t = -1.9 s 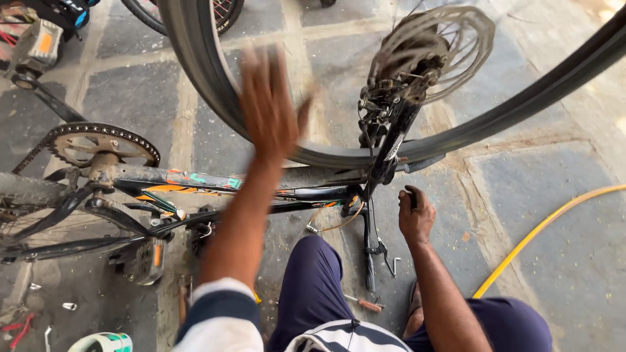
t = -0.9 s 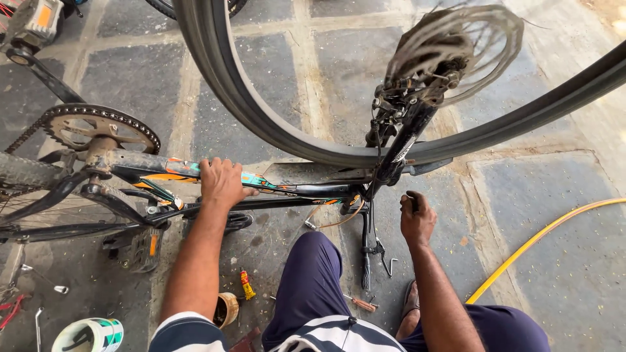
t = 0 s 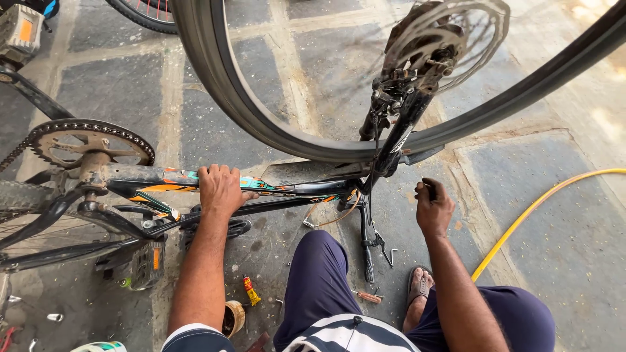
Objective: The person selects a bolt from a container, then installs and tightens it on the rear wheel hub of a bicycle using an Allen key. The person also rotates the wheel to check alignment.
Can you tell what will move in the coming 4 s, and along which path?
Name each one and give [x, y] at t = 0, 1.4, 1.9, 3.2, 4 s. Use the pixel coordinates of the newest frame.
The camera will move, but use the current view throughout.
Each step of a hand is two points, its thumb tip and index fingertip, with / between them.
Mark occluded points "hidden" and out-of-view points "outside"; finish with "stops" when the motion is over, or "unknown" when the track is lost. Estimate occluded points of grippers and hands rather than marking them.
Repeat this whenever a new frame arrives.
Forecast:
bicycle wheel with disc rotor: [428, 41] [418, 46] [408, 49] [433, 45] [435, 44]
right hand: [420, 184]/[424, 181] [566, 64]/[588, 52] [489, 112]/[511, 102] [470, 121]/[497, 118] [474, 118]/[491, 112]

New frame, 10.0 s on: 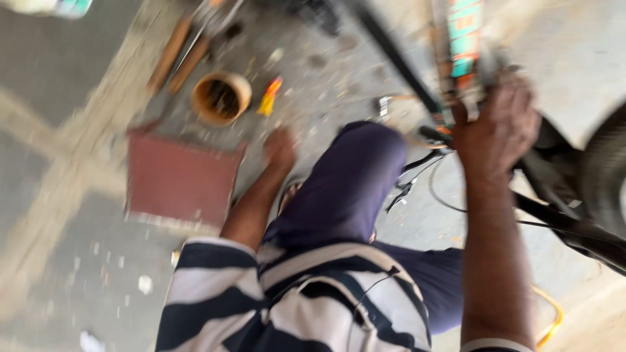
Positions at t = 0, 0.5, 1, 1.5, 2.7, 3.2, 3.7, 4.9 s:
small metal Allen key: hidden [292, 132] [511, 224] outside hidden hidden outside hidden
left hand: [292, 133]/[289, 126] [298, 136]/[292, 130] [531, 238]/[538, 225] outside outside outside outside outside
right hand: [456, 104]/[499, 85] [508, 105]/[519, 94] [497, 239]/[550, 221] outside outside outside outside outside

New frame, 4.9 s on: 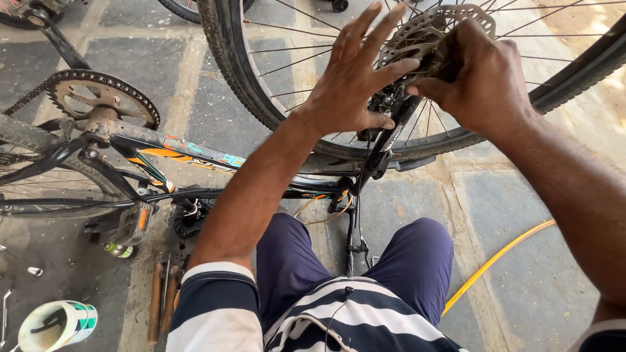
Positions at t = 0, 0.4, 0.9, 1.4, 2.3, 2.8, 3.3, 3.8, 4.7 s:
small metal Allen key: hidden [426, 70] [421, 60] [402, 84] [408, 133] [392, 120] [391, 113] [390, 113] hidden
left hand: [393, 130]/[417, 66] [374, 126]/[411, 73] [375, 121]/[416, 71] [392, 109]/[422, 64] [385, 110]/[412, 72] [375, 111]/[412, 67] [376, 109]/[412, 69] [380, 112]/[412, 70] [382, 110]/[412, 68]
right hand: [412, 87]/[445, 59] [413, 80]/[445, 37] [413, 78]/[439, 33] [393, 88]/[408, 64] [403, 143]/[403, 141] [392, 123]/[392, 121] [386, 117]/[392, 119] [385, 122]/[402, 130] [388, 122]/[405, 119]

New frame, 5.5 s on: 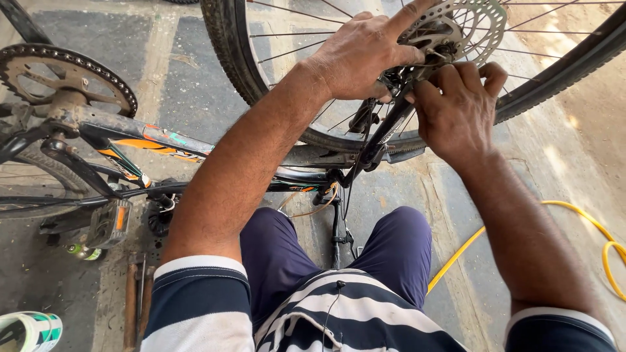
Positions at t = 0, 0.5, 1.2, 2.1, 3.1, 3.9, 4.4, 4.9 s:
small metal Allen key: hidden [428, 61] [430, 63] [425, 89] [432, 69] [419, 79] [410, 83] [409, 80]
right hand: [415, 92]/[428, 101] [425, 94]/[426, 93] [417, 94]/[429, 91] [410, 100]/[420, 94] [405, 96]/[430, 88] [404, 85]/[417, 87] stops

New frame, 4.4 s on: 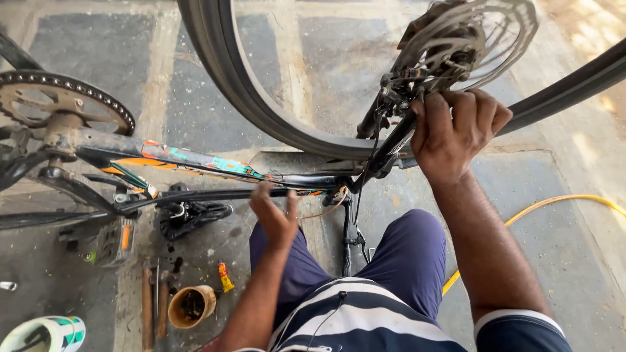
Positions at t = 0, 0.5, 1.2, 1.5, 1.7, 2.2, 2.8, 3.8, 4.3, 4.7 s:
small metal Allen key: [423, 96] [421, 92] [422, 95] [433, 87] [441, 81] [465, 63] [454, 67] [408, 124] hidden hidden
left hand: [292, 192]/[268, 181] [273, 181]/[244, 161] stops
right hand: [415, 101]/[429, 99] [415, 102]/[428, 100] [415, 105]/[434, 108] [408, 99]/[430, 97] [416, 103]/[432, 97] [430, 100]/[435, 100] [423, 102]/[465, 92] [405, 128]/[412, 119] [417, 126]/[414, 121] [406, 125]/[410, 121]

